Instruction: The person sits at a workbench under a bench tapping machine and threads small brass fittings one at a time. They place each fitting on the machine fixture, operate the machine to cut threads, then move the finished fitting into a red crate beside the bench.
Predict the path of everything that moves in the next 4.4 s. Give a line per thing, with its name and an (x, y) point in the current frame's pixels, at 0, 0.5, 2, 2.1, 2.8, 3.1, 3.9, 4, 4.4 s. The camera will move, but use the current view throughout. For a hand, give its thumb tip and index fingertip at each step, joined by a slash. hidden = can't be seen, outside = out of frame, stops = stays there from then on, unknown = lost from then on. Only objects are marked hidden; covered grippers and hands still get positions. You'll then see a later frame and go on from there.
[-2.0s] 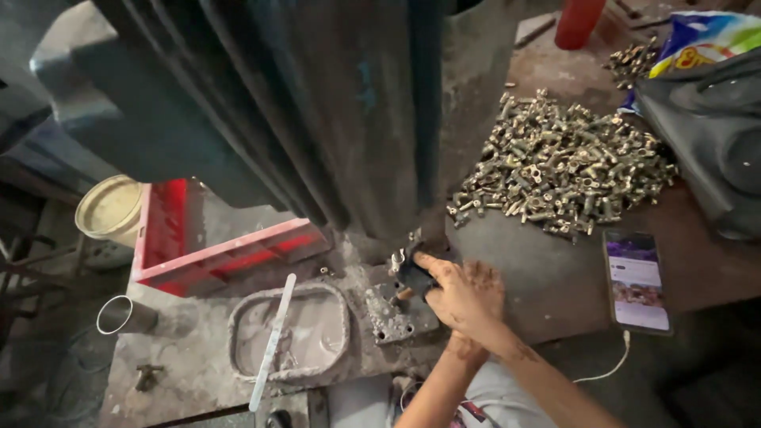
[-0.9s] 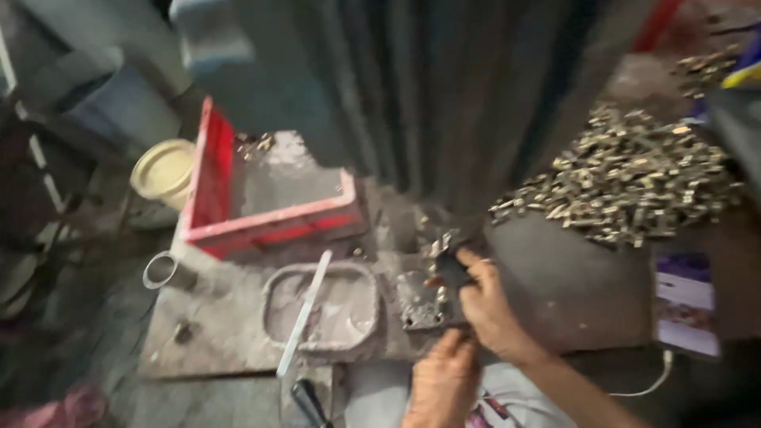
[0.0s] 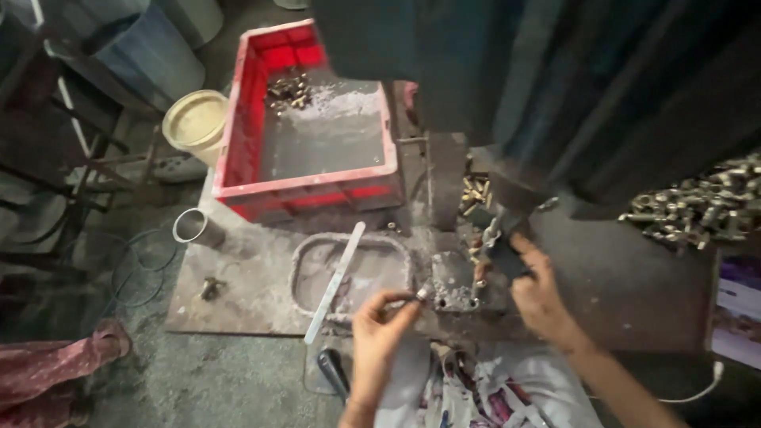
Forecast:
black fitting holder: (507, 258) (495, 259) (497, 267) (499, 286) (485, 278) (499, 267) (498, 260) (503, 256) (489, 259)
brass fitting: (491, 234) (480, 236) (484, 245) (481, 273) hidden hidden hidden hidden hidden
brass fitting: (479, 285) (479, 285) (479, 285) (479, 285) (470, 277) (496, 243) (493, 246) (505, 240) (492, 241)
small metal pin: (411, 296) (454, 321) hidden hidden hidden hidden hidden hidden hidden
left hand: (415, 309)/(417, 302) (467, 315)/(463, 307) (474, 279)/(478, 258) (458, 279)/(467, 254) (437, 289)/(434, 266) (492, 259)/(488, 235) (553, 229)/(554, 215) (551, 235)/(549, 241) (555, 262)/(551, 254)
right hand: (511, 278)/(488, 261) (511, 270)/(508, 244) (512, 290)/(498, 259) (517, 293)/(506, 263) (516, 308)/(488, 280) (502, 279)/(487, 261) (514, 284)/(510, 244) (520, 281)/(518, 240) (502, 267)/(503, 245)

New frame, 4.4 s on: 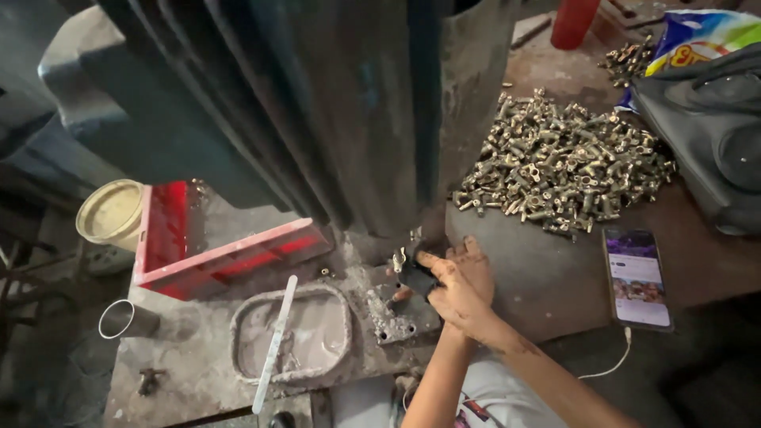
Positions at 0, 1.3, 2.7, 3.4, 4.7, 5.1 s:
black fitting holder: (416, 276) (428, 270) (420, 273) (421, 275) (434, 342) (422, 294)
brass fitting: (398, 260) (395, 260) (359, 262) (370, 258) (389, 342) hidden
small metal pin: hidden hidden (396, 344) (381, 297) hidden hidden
left hand: (482, 264)/(477, 258) (385, 369)/(396, 344) (407, 337)/(400, 333) (388, 311)/(379, 295) (407, 346)/(409, 333) (360, 316)/(354, 299)
right hand: (428, 281)/(427, 260) (447, 287)/(432, 259) (430, 290)/(414, 261) (432, 289)/(408, 273) (467, 344)/(435, 324) (451, 318)/(425, 295)

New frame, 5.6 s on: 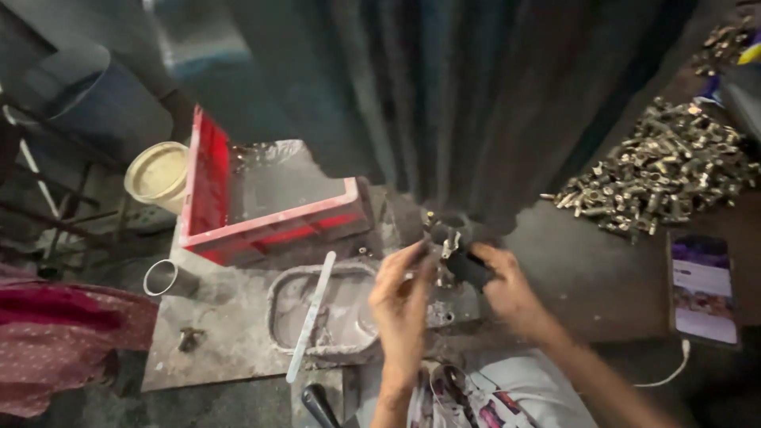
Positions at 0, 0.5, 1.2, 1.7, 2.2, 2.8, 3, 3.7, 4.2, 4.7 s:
black fitting holder: (468, 265) (466, 252) (477, 243) (474, 246) (465, 252) (468, 257) (467, 261) stops
brass fitting: hidden hidden (512, 313) (452, 273) (451, 294) stops
small metal pin: hidden hidden hidden hidden hidden (347, 313) (375, 319) (418, 294) (410, 279) (411, 306)
left hand: (440, 266)/(432, 244) (529, 201)/(534, 180) (507, 328)/(505, 299) (456, 302)/(460, 277) (473, 356)/(479, 348) (359, 316)/(359, 306) (379, 331)/(381, 322) (425, 297)/(419, 286) (423, 293)/(415, 276) (420, 311)/(408, 289)
right hand: (477, 266)/(462, 255) (478, 268)/(457, 237) (468, 251)/(450, 246) (470, 255)/(452, 248) (481, 274)/(470, 239) (481, 281)/(475, 254) (472, 281)/(450, 259) (475, 279)/(454, 259) (478, 282)/(450, 256) (475, 276)/(452, 261)

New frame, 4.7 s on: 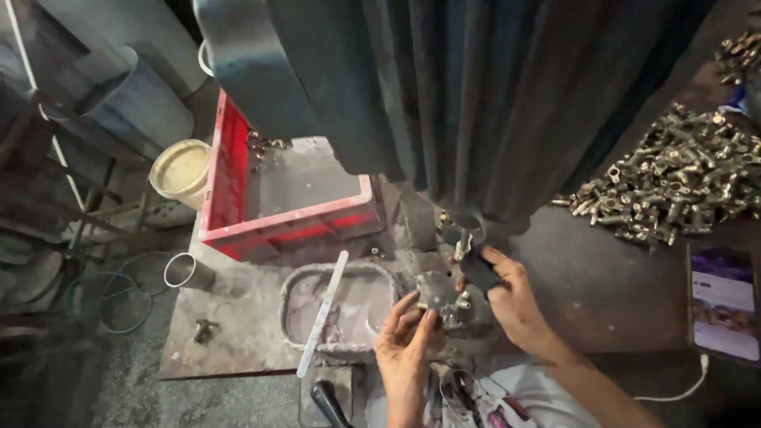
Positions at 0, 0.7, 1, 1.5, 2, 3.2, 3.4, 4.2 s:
black fitting holder: (478, 269) (484, 305) (469, 286) (471, 266) (486, 259) (486, 254) (498, 252) (482, 258)
brass fitting: (461, 247) (463, 282) hidden hidden hidden hidden hidden hidden
brass fitting: (463, 302) (453, 284) (450, 278) (455, 240) (462, 243) (462, 239) (468, 245) (454, 249)
brass fitting: hidden hidden hidden hidden hidden hidden (538, 327) (452, 297)
left hand: (430, 312)/(418, 290) (454, 295)/(448, 279) (377, 291)/(375, 274) (454, 262)/(449, 237) (453, 293)/(453, 269) (538, 300)/(529, 279) (525, 338)/(530, 320) (506, 298)/(507, 282)
right hand: (485, 279)/(462, 263) (516, 315)/(494, 278) (503, 320)/(471, 298) (483, 281)/(482, 247) (507, 270)/(504, 238) (502, 263)/(476, 234) (490, 261)/(467, 252) (480, 271)/(452, 251)

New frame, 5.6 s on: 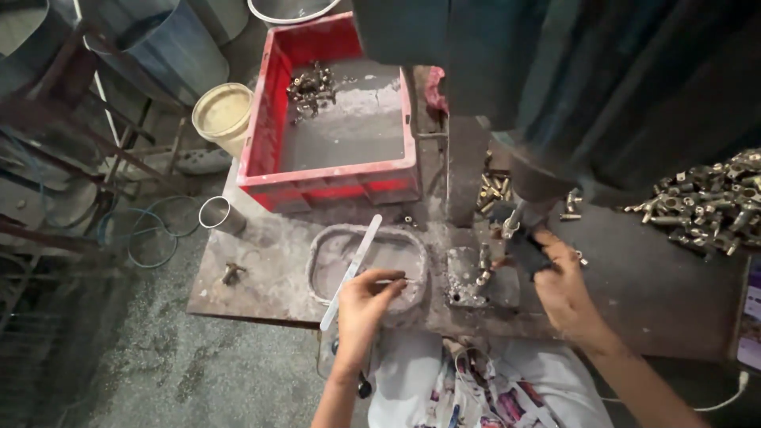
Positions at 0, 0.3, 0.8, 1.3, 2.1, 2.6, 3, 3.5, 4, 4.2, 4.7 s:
black fitting holder: (527, 250) (517, 247) (516, 250) (511, 252) (507, 264) (521, 343) (504, 287) (518, 247) (535, 241) (540, 236) (532, 239)
brass fitting: (511, 225) (501, 223) (501, 226) (496, 230) (493, 241) hidden hidden hidden hidden hidden hidden
brass fitting: (484, 277) (484, 277) (484, 277) (484, 277) (484, 277) (484, 277) (487, 274) (493, 229) (510, 237) (514, 230) (506, 228)
brass fitting: hidden hidden hidden hidden hidden hidden hidden hidden (589, 317) (599, 301) (504, 258)
small metal pin: (397, 281) (437, 300) (459, 299) (469, 250) hidden hidden hidden hidden hidden hidden hidden
left hand: (400, 286)/(401, 275) (443, 305)/(441, 298) (472, 302)/(463, 293) (472, 259)/(466, 251) (480, 281)/(500, 247) (470, 363)/(474, 351) (490, 299)/(483, 275) (475, 265)/(478, 250) (568, 317)/(561, 293) (557, 314)/(555, 292) (488, 293)/(488, 259)
right hand: (539, 272)/(541, 238) (528, 276)/(521, 233) (524, 273)/(517, 236) (520, 275)/(521, 242) (517, 275)/(509, 252) (553, 352)/(514, 331) (522, 312)/(509, 266) (537, 263)/(533, 226) (531, 250)/(514, 246) (529, 243)/(506, 238) (524, 245)/(503, 238)

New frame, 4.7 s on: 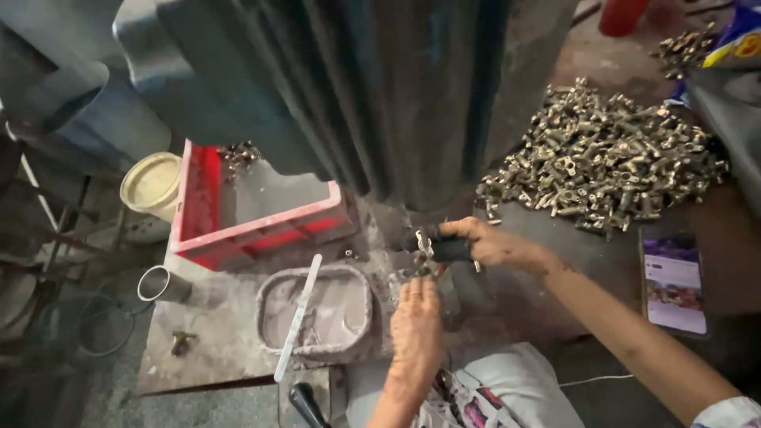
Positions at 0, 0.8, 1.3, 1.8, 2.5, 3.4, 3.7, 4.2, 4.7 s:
black fitting holder: (449, 248) (447, 257) (438, 258) (449, 260) (440, 259) (453, 290) (450, 300) (446, 291) (451, 266)
brass fitting: (423, 244) (425, 241) (415, 239) (430, 241) (419, 243) (424, 274) (422, 277) hidden hidden
brass fitting: (421, 271) (395, 296) (395, 296) (395, 296) (395, 296) (395, 296) (399, 293) (406, 289) (424, 239)
small metal pin: hidden hidden (345, 315) (404, 325) (400, 274) hidden hidden hidden hidden
left hand: (428, 306)/(423, 274) (336, 326)/(342, 315) (343, 319)/(346, 309) (409, 325)/(406, 315) (406, 290)/(400, 274) (409, 300)/(416, 270) (417, 290)/(408, 274) (401, 314)/(395, 294) (407, 261)/(403, 239)
right hand: (443, 255)/(426, 253) (459, 273)/(453, 246) (447, 278)/(425, 256) (456, 277)/(442, 267) (454, 278)/(446, 248) (464, 295)/(444, 272) (473, 306)/(450, 279) (474, 316)/(449, 296) (472, 276)/(469, 249)

